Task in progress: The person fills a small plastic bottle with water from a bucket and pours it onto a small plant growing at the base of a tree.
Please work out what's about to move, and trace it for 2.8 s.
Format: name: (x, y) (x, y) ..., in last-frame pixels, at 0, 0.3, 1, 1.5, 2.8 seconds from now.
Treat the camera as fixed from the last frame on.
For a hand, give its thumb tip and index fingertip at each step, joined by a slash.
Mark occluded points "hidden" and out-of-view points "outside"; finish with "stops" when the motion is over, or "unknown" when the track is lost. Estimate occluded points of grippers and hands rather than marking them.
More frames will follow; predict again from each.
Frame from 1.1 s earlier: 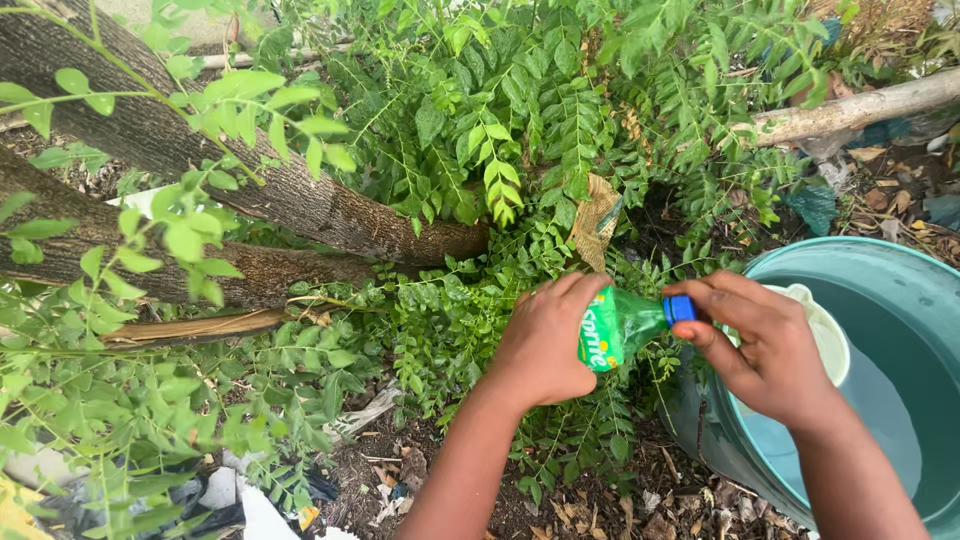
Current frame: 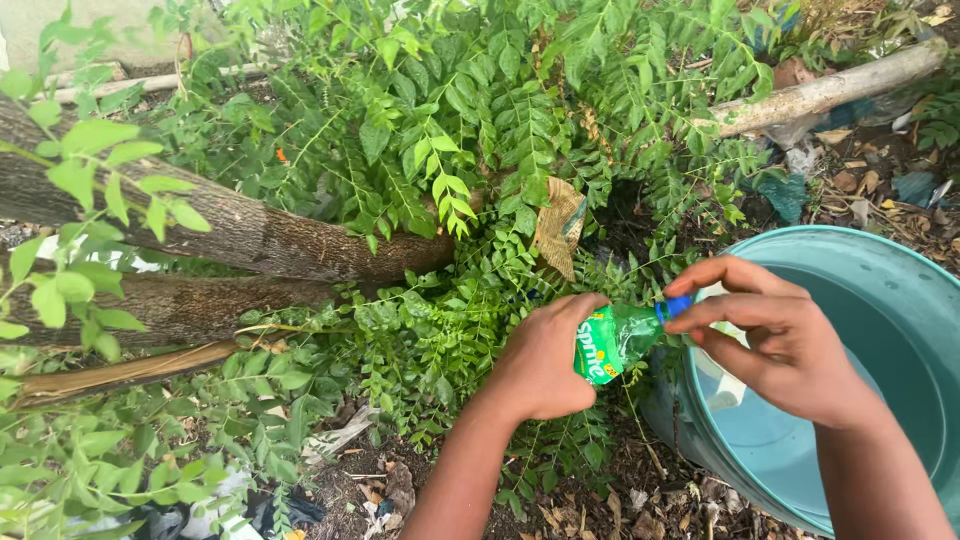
green Sprite bottle: (612, 339) (619, 344) (799, 339) (820, 381) (748, 369)
white plastic mug: (730, 357) (730, 357) (787, 333) (806, 325) (789, 334)
left hand: (572, 382)/(601, 305) (580, 387)/(603, 309) (825, 437)/(758, 270) (723, 378)/(718, 332) (723, 400)/(718, 368)
right hand: (689, 340)/(668, 320) (677, 328)/(669, 299) (771, 395)/(755, 280) (821, 399)/(818, 359) (762, 392)/(753, 348)

